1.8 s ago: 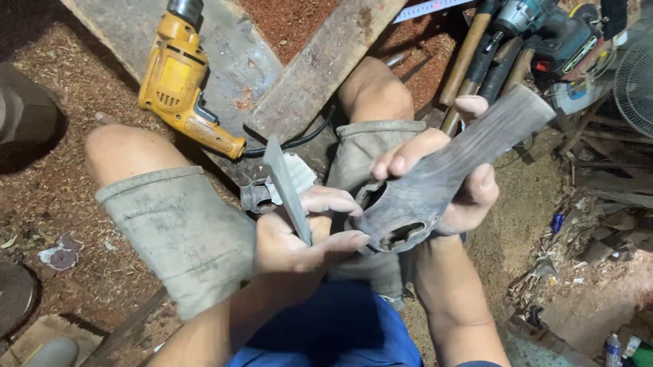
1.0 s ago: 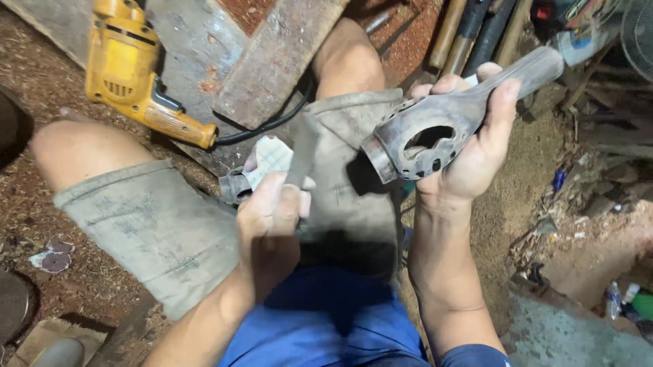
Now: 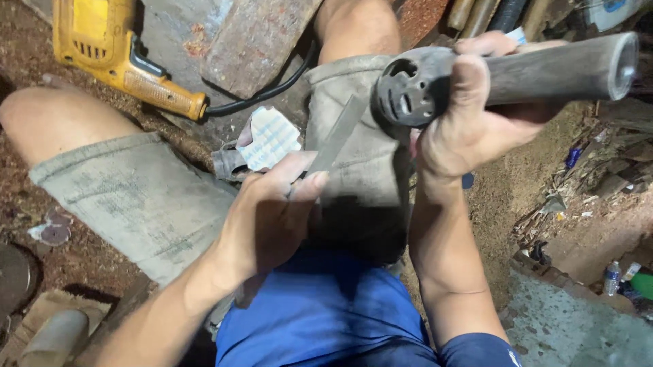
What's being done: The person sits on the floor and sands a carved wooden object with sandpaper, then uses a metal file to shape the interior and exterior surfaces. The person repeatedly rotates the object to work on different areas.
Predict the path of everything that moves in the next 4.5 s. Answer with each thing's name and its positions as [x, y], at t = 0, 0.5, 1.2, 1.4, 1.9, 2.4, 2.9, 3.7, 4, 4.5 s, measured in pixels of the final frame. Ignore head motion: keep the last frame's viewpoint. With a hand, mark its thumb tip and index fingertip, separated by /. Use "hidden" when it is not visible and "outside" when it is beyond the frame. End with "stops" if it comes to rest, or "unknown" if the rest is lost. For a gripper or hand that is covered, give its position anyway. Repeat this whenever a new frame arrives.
carved wooden vase-shaped piece: [490, 80] [489, 55] [460, 41] [450, 36] [437, 37] [438, 31] [420, 41] [471, 104] [413, 126] outside
flat metal file with wooden handle: [301, 189] [294, 185] [245, 156] [248, 124] [241, 138] [261, 138] [235, 159] [220, 167] [263, 188] [119, 214]
left hand: [320, 174]/[325, 167] [313, 165]/[320, 148] [300, 143]/[309, 98] [324, 118]/[319, 108] [306, 122]/[303, 109] [325, 120]/[319, 111] [307, 125]/[302, 101] [201, 126]/[224, 121] [256, 202]/[262, 176] [119, 223]/[111, 216]
right hand: [466, 59]/[532, 45] [530, 22]/[525, 5] [469, 16]/outside [438, 36]/outside [408, 32]/outside [409, 22]/outside [389, 12]/[409, 2] [474, 71]/[469, 65] [378, 126]/[412, 62] outside

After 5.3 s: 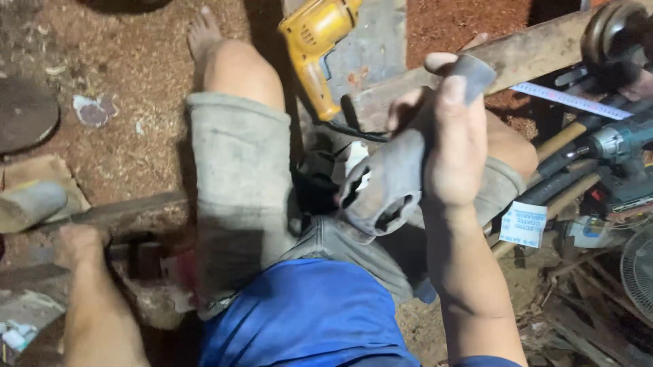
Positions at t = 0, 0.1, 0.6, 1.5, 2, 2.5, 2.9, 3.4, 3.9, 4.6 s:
carved wooden vase-shaped piece: [410, 158] [408, 162] [298, 134] [258, 160] [258, 183] [255, 189] [257, 193] [326, 141] [326, 138] [315, 141]
flat metal file with wooden handle: [122, 217] [118, 226] [99, 266] stops
left hand: [104, 214]/[78, 220] [104, 192]/[84, 197] [273, 167]/[328, 124] [252, 204]/[304, 151] [245, 212]/[304, 159] [252, 226]/[300, 163] [249, 196]/[304, 156] [309, 126]/[317, 119] [268, 87]/[272, 92] [273, 106]/[258, 106]
right hand: [459, 87]/[436, 72] [444, 82]/[431, 61] [454, 183]/[462, 146] [331, 248]/[323, 227] [335, 273]/[330, 264] [330, 241]/[341, 229] [328, 273]/[317, 253] [347, 215]/[347, 195] [413, 180]/[377, 159] [407, 162]/[373, 157]

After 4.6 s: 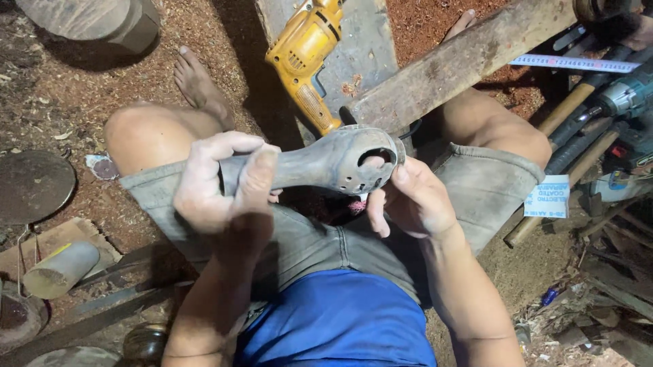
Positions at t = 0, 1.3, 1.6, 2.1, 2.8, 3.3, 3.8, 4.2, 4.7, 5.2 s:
carved wooden vase-shaped piece: [311, 166] [271, 262] [262, 309] [255, 268] [147, 318] [183, 277] [194, 243] [212, 259] [191, 267] [180, 252]
thin round file with wooden handle: hidden hidden hidden hidden [447, 209] [400, 268] [346, 242] [339, 263] [352, 263] [322, 299]
left hand: [266, 145]/[252, 146] [238, 246]/[241, 216] [270, 285]/[270, 268] [224, 276]/[223, 241] outside/[109, 260] [220, 298]/[166, 230] [241, 250]/[191, 204] [270, 272]/[222, 219] [239, 268]/[182, 222] [237, 264]/[178, 221]
right hand: [404, 170]/[370, 169] outside outside outside [523, 197]/[528, 183] [445, 292]/[426, 246] [372, 262]/[330, 233] [352, 286]/[317, 256] [370, 289]/[321, 254] [342, 314]/[302, 291]

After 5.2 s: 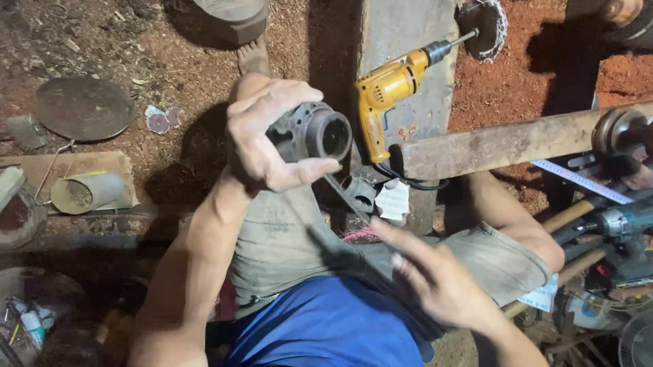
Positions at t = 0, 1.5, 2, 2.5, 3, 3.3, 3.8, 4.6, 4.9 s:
carved wooden vase-shaped piece: [304, 133] [285, 131] [290, 124] [292, 127] [290, 128] [287, 132] [188, 97] [359, 176] [366, 181]
thin round file with wooden handle: [383, 232] [335, 223] [337, 218] [347, 200] [349, 201] [356, 210] [451, 212] [440, 225] [389, 190]
left hand: [340, 164]/[319, 105] [284, 156]/[279, 114] [287, 150]/[277, 105] [290, 149]/[274, 105] [289, 151]/[274, 106] [288, 157]/[275, 107] [222, 156]/[203, 89] [344, 231]/[349, 173] [346, 226]/[356, 176]
right hand: [390, 256]/[374, 215] [347, 243]/[329, 206] [355, 250]/[332, 212] [358, 228]/[337, 195] [360, 232]/[339, 196] [370, 235]/[344, 200] [456, 261]/[444, 217] [382, 266]/[382, 230] [369, 253]/[352, 229]

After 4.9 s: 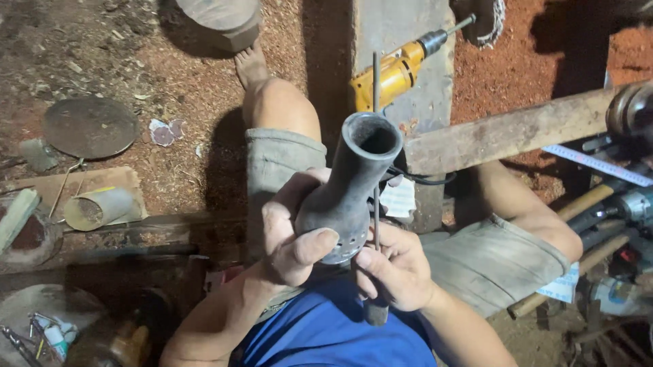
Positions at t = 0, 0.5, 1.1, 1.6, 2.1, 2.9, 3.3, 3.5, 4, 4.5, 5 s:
carved wooden vase-shaped piece: [345, 189] [348, 188] [288, 161] [274, 135] [288, 159] [302, 165] [285, 159] [263, 139] [246, 128] [226, 125] [219, 121]
thin round file with wooden handle: [377, 194] [368, 201] [429, 200] [372, 237] [358, 225] [375, 238] [347, 222] [348, 239] [347, 238] [355, 248] [343, 246]
left hand: [326, 235]/[337, 184] [331, 232]/[340, 181] [291, 186]/[291, 144] [281, 158]/[274, 129] [296, 175]/[284, 135] [314, 178]/[298, 137] [301, 175]/[284, 135] [267, 170]/[258, 132] [254, 158]/[256, 128] [246, 159]/[258, 129] [241, 148]/[251, 117]
right hand: [361, 257]/[344, 234] [360, 247]/[347, 240] [429, 240]/[431, 192] [417, 297]/[381, 235] [400, 276]/[362, 221] [391, 270]/[359, 223] [367, 258]/[343, 210] [369, 274]/[336, 225] [360, 260]/[335, 215] [365, 269]/[341, 230] [360, 262]/[340, 222]

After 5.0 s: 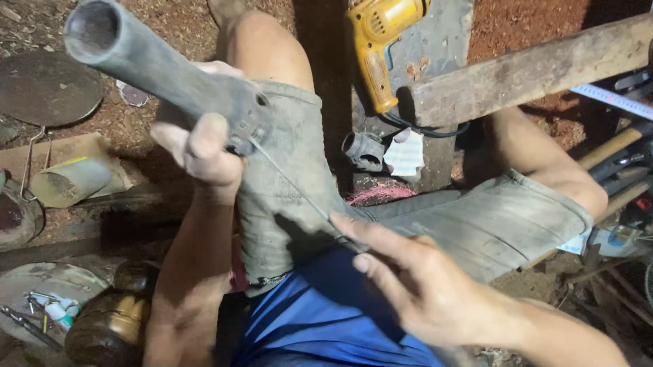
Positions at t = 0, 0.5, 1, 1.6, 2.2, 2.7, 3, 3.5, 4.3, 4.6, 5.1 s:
carved wooden vase-shaped piece: [179, 82] [217, 103] [267, 105] [274, 114] [278, 117] [281, 120] [286, 117] [287, 108] [269, 93] [279, 86] [233, 115]
thin round file with wooden handle: [342, 229] [413, 206] [375, 197] [364, 165] [370, 174] [359, 219] [348, 228] [360, 209] [368, 172] [363, 203] [360, 197]
left hand: [212, 117]/[222, 74] [180, 80]/[229, 74] [281, 64]/[279, 59] [296, 81]/[298, 75] [309, 85]/[310, 81] [309, 77]/[296, 74] [306, 78]/[286, 81] [294, 68]/[267, 86] [285, 69]/[278, 18] [280, 69]/[262, 17] [240, 104]/[185, 54]
right hand: [361, 247]/[337, 202] [445, 245]/[422, 199] [425, 240]/[382, 193] [422, 208]/[360, 167] [398, 221]/[352, 168] [379, 235]/[348, 187] [375, 253]/[344, 203] [367, 238]/[347, 185] [380, 210]/[354, 156] [383, 234]/[354, 174] [382, 234]/[354, 175]

